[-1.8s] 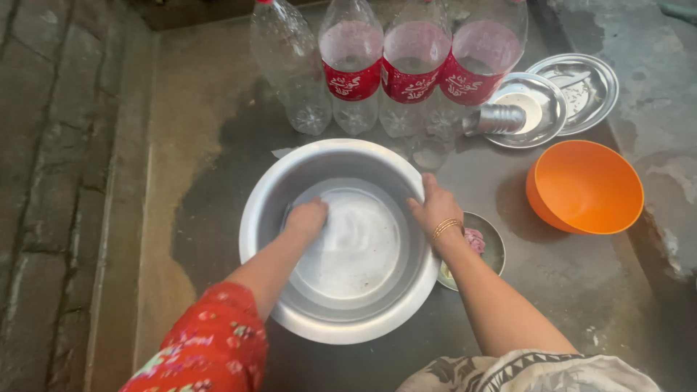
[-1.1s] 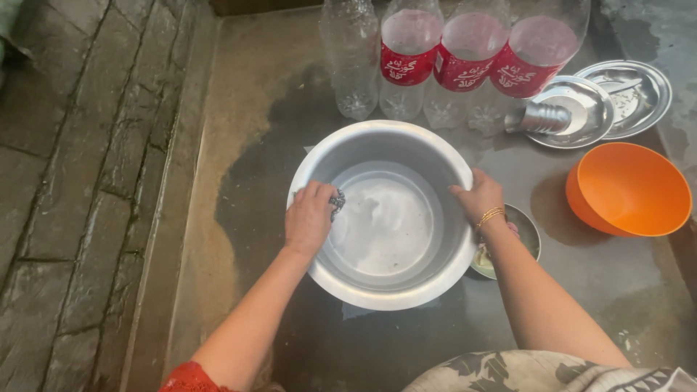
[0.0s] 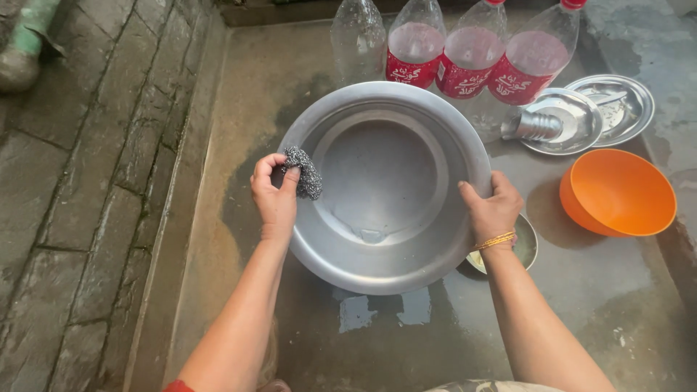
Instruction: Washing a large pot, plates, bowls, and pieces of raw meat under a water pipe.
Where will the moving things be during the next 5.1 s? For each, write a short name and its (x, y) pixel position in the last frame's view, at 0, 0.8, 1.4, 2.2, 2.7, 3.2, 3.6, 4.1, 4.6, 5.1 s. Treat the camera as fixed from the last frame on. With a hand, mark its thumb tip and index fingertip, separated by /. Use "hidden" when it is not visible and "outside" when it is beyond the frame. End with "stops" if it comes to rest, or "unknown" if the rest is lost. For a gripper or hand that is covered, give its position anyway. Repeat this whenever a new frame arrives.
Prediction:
large aluminium pot: (383, 187) (364, 209) (363, 218) (357, 224) (355, 222) (357, 222) (355, 221) (358, 222) (359, 221) (364, 217)
steel wool scrubber: (304, 173) (322, 186) (357, 226) (351, 185) (390, 186) (389, 187) (368, 178) (386, 189) (319, 184) (353, 278)
left hand: (296, 169)/(283, 160) (320, 184)/(316, 172) (364, 241)/(371, 234) (353, 183)/(343, 179) (392, 185)/(388, 177) (390, 182)/(382, 176) (364, 171)/(356, 171) (407, 201)/(405, 195) (344, 188)/(342, 187) (365, 275)/(353, 266)
right hand: (463, 183)/(479, 180) (434, 196)/(447, 190) (430, 192)/(446, 188) (427, 196)/(442, 189) (427, 195)/(442, 185) (429, 196)/(443, 187) (428, 194)/(444, 184) (430, 195)/(444, 186) (429, 194)/(443, 186) (435, 194)/(448, 184)

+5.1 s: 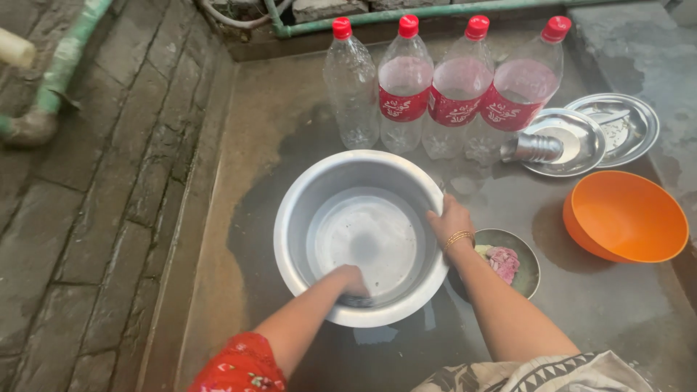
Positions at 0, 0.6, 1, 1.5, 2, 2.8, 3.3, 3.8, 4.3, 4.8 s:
large aluminium pot: (362, 237) (363, 236) (366, 244) (362, 241) (362, 240) (361, 243) (359, 248) stops
steel wool scrubber: (353, 298) (356, 300) (359, 302) (363, 304) hidden hidden hidden (379, 259) (390, 264) (384, 270)
left hand: (365, 295)/(354, 286) (306, 229)/(307, 223) (301, 243)/(305, 236) (357, 312)/(366, 298) (314, 268)/(313, 268) (337, 284)/(338, 281) (329, 256)/(328, 254) (375, 253)/(368, 242) (387, 267)/(392, 264) (377, 265)/(382, 261)

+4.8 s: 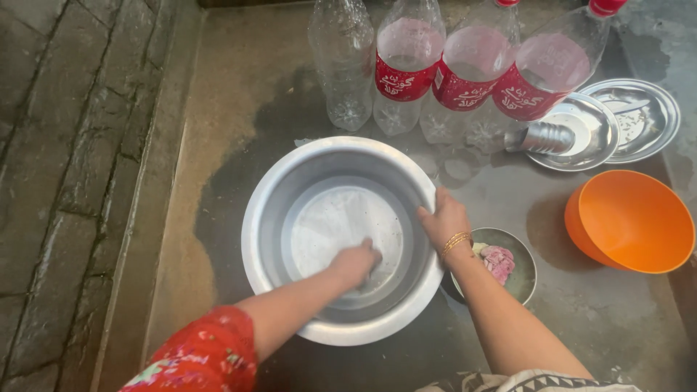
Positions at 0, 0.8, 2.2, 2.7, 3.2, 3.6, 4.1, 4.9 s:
steel wool scrubber: (370, 259) (338, 218) (374, 219) (394, 214) (386, 233) (367, 258) (365, 222) (349, 247)
left hand: (364, 254)/(368, 250) (336, 217)/(332, 205) (371, 223)/(372, 220) (389, 223)/(392, 221) (384, 235)/(385, 233) (359, 260)/(363, 260) (357, 223)/(360, 221) (342, 247)/(344, 246)

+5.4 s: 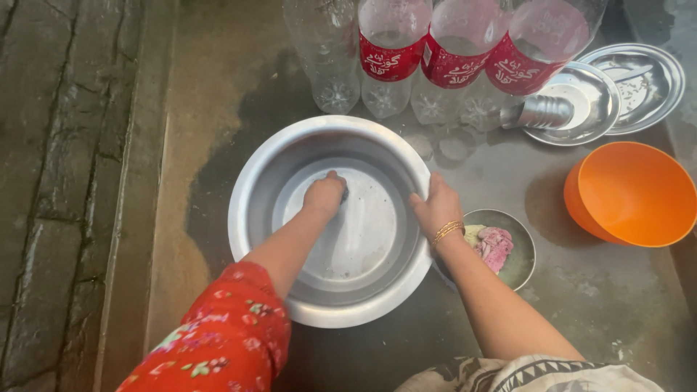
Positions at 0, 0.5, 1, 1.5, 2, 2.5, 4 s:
large aluminium pot: (331, 221) (329, 222) (331, 224) (329, 221) (326, 225) (331, 223) (290, 212)
steel wool scrubber: (341, 191) (352, 205) (366, 235) (368, 212) (358, 181) (352, 243) (293, 219)
left hand: (333, 194)/(336, 189) (346, 203)/(348, 202) (360, 236)/(362, 235) (361, 212)/(364, 210) (352, 182)/(354, 180) (346, 239)/(348, 238) (290, 210)/(286, 201)
right hand: (412, 195)/(429, 186) (411, 196)/(428, 186) (411, 195)/(428, 186) (410, 196)/(427, 186) (410, 196)/(426, 187) (410, 198)/(425, 189) (564, 227)/(598, 222)

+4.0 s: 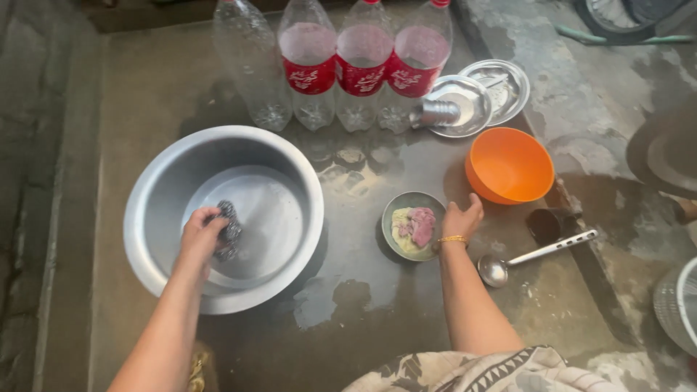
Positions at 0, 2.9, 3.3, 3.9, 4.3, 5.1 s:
steel wool scrubber: (227, 226) hidden (350, 244) stops
left hand: (224, 222)/(219, 215) (152, 163)/(163, 161) (141, 160)/(156, 162) (74, 151)/(90, 143) (71, 174)/(93, 167) (137, 232)/(142, 226)
right hand: (454, 203)/(476, 195) outside outside (93, 152)/(95, 159) (82, 241)/(87, 243) (315, 216)/(325, 200)

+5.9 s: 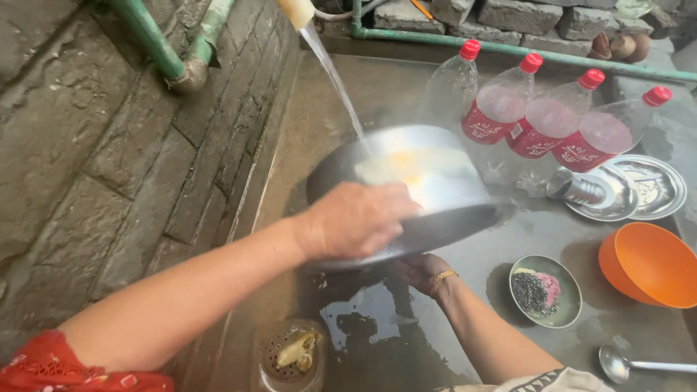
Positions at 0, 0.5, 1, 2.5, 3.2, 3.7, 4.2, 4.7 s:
large aluminium pot: (401, 194) (421, 251) (394, 227) (429, 225) (382, 207) (378, 209) (370, 207) (361, 208)
left hand: (396, 228)/(414, 208) (418, 331)/(448, 319) (346, 178)/(352, 167) (388, 168)/(398, 152) (429, 197)/(442, 198) (327, 205)/(326, 186) (423, 260)/(424, 260) (435, 253)/(431, 243)
right hand: (408, 256)/(400, 252) (409, 259)/(402, 258) (465, 251)/(466, 251) (493, 221)/(507, 196) (404, 166)/(398, 147) (387, 156)/(378, 143) (364, 157)/(361, 135) (373, 171)/(364, 156)

